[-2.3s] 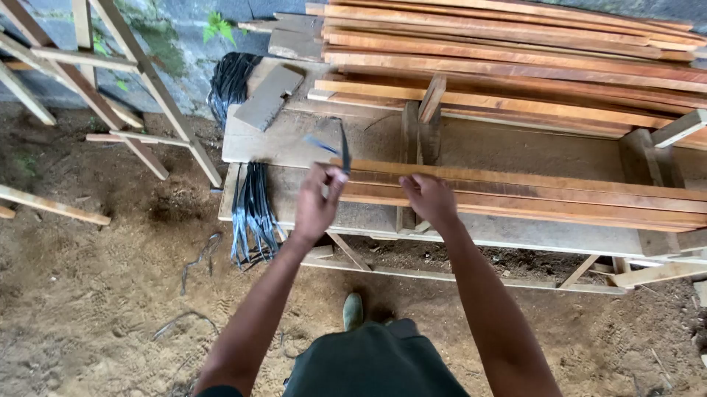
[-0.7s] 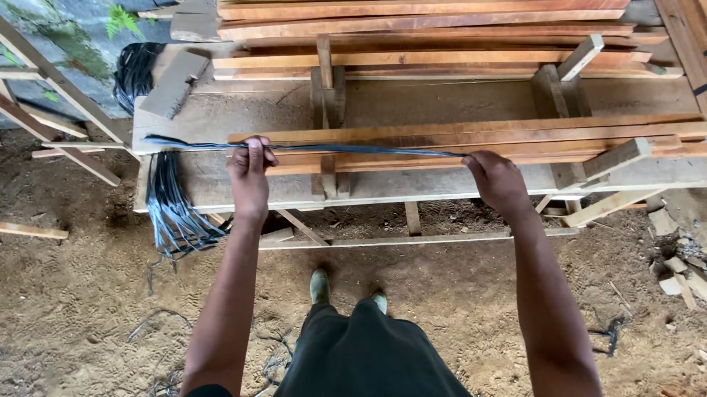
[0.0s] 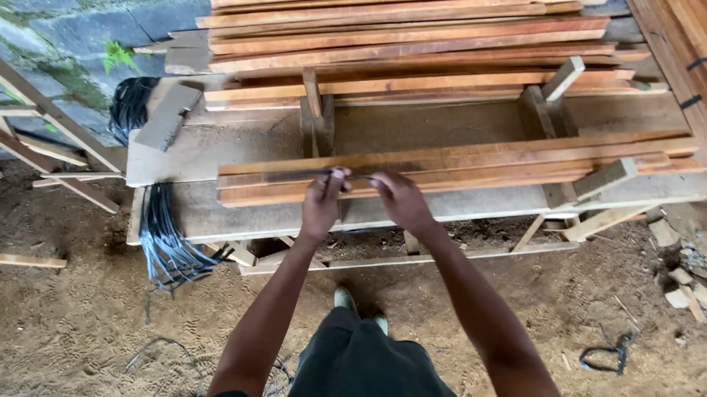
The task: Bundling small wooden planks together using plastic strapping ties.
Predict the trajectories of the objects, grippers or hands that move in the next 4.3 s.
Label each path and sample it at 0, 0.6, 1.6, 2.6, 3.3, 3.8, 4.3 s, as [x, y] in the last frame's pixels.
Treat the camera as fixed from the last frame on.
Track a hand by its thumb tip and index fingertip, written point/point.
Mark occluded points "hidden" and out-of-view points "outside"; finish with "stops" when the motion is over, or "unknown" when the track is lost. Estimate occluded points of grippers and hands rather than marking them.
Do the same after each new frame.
black plastic strapping tie: [359, 176] [413, 122] [415, 125] [402, 146] [382, 198] [369, 169] [364, 165]
left hand: [340, 172]/[350, 173] [292, 133]/[302, 132] [386, 219]/[388, 210] [370, 215]/[369, 208] [376, 217]/[376, 218] [348, 252]/[350, 248] [344, 268]/[345, 269]
right hand: [377, 186]/[370, 181] [425, 129]/[419, 119] [422, 123]/[417, 125] [408, 143]/[409, 143] [406, 158]/[406, 145] [368, 180]/[367, 167] [364, 181]/[365, 171]

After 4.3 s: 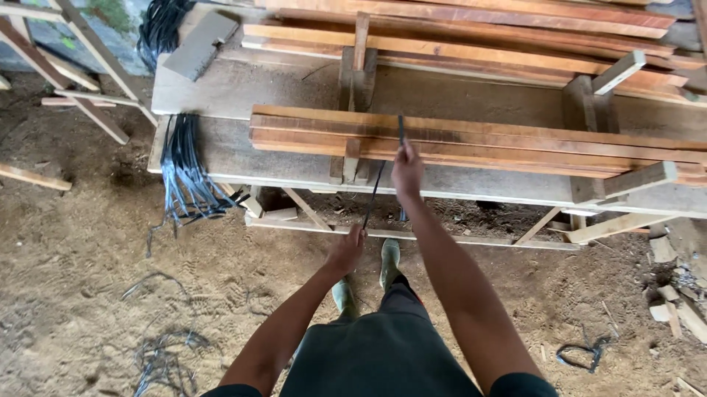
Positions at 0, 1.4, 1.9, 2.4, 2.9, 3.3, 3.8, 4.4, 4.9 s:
black plastic strapping tie: [400, 132] [380, 144] [379, 132] [387, 121] [388, 122] [387, 116] [387, 123] [390, 115] [389, 114]
left hand: [362, 234]/[362, 235] [377, 193]/[372, 195] [383, 101]/[379, 115] [391, 87]/[390, 92] [393, 85]/[392, 91] [384, 85]/[383, 95] [382, 94]/[384, 95] stops
right hand: [399, 147]/[400, 138] [384, 159]/[381, 156] [387, 109]/[392, 116] [395, 104]/[398, 115] [404, 109]/[403, 113] [411, 97]/[405, 98] [395, 112]/[395, 97] [394, 106]/[402, 105] [394, 114]/[388, 111]

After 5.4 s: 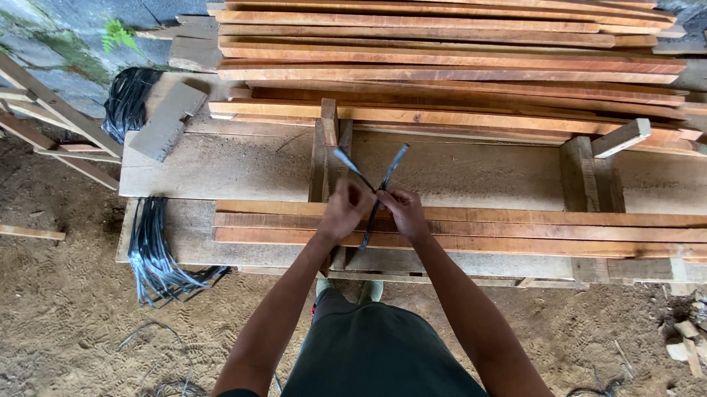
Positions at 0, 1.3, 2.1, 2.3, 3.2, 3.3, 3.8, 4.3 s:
left hand: [368, 198]/[360, 191] [375, 205]/[377, 218] [363, 191]/[363, 189] [364, 190]/[361, 187] [366, 193]/[367, 190] [365, 193]/[366, 190] [365, 202]/[362, 200] [365, 198]/[362, 197]
right hand: [380, 193]/[377, 193] [377, 200]/[374, 193] [370, 201]/[371, 191] [376, 192]/[378, 186] [384, 185]/[382, 186] [384, 186]/[380, 188] [391, 181]/[385, 185] [376, 183]/[374, 188]

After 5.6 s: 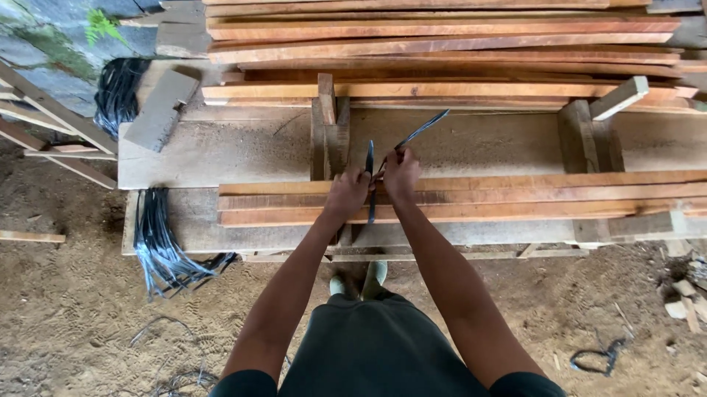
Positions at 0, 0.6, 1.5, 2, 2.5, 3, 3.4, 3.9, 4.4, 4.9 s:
left hand: [366, 173]/[365, 177] [380, 196]/[375, 188] [363, 164]/[366, 176] [369, 182]/[375, 189] [360, 173]/[369, 179] [357, 173]/[359, 182] [361, 176]/[370, 179] [350, 174]/[362, 189] stops
right hand: [394, 151]/[391, 154] [399, 144]/[396, 149] [372, 139]/[382, 147] [371, 138]/[373, 152] [356, 141]/[364, 156] [365, 137]/[368, 150] [371, 139]/[377, 147] [354, 147]/[361, 154] [364, 143]/[375, 149] [384, 147]/[386, 152]

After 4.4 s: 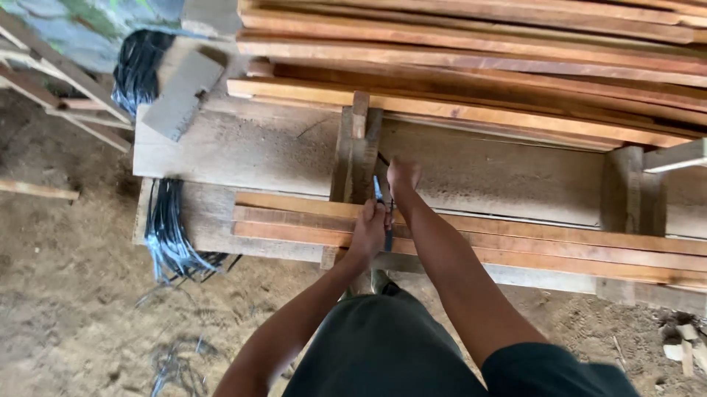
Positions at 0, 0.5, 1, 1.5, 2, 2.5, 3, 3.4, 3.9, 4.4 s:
right hand: [390, 158]/[401, 164] [412, 169]/[413, 177] [387, 165]/[395, 181] [396, 160]/[396, 176] [392, 172]/[397, 178] [390, 163]/[398, 172] [402, 162]/[403, 170] [400, 162]/[397, 171] [393, 159]/[391, 174] [390, 158]/[392, 169]

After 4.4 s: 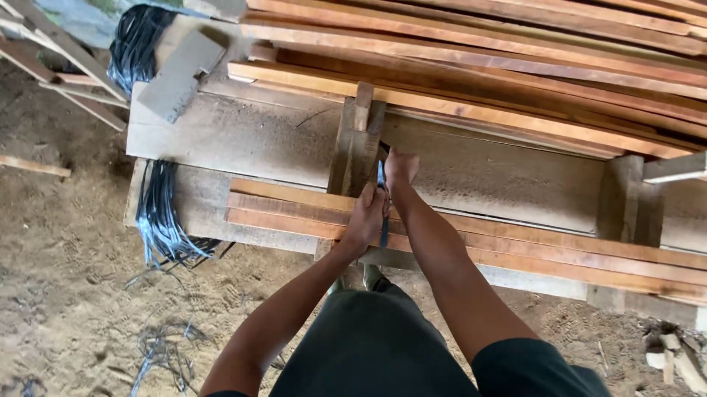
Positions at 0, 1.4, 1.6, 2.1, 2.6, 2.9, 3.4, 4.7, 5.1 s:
black plastic strapping tie: [384, 206] [375, 204] [374, 210] [372, 217] [373, 216] [370, 219] [375, 217] [379, 211] [377, 208]
left hand: [381, 186]/[385, 199] [372, 206]/[366, 193] [372, 177]/[360, 185] [370, 179]/[368, 180] [360, 213]/[359, 207] [375, 209]/[369, 208] [376, 200]/[371, 215] [380, 210]/[377, 201] [382, 203]/[374, 197]
right hand: [392, 150]/[393, 162] [419, 159]/[413, 173] [402, 208]/[406, 210] [377, 233]/[376, 223] [376, 232]/[374, 216] [373, 233]/[370, 222] [400, 219]/[392, 228] [368, 166]/[360, 176] [379, 218]/[382, 209]

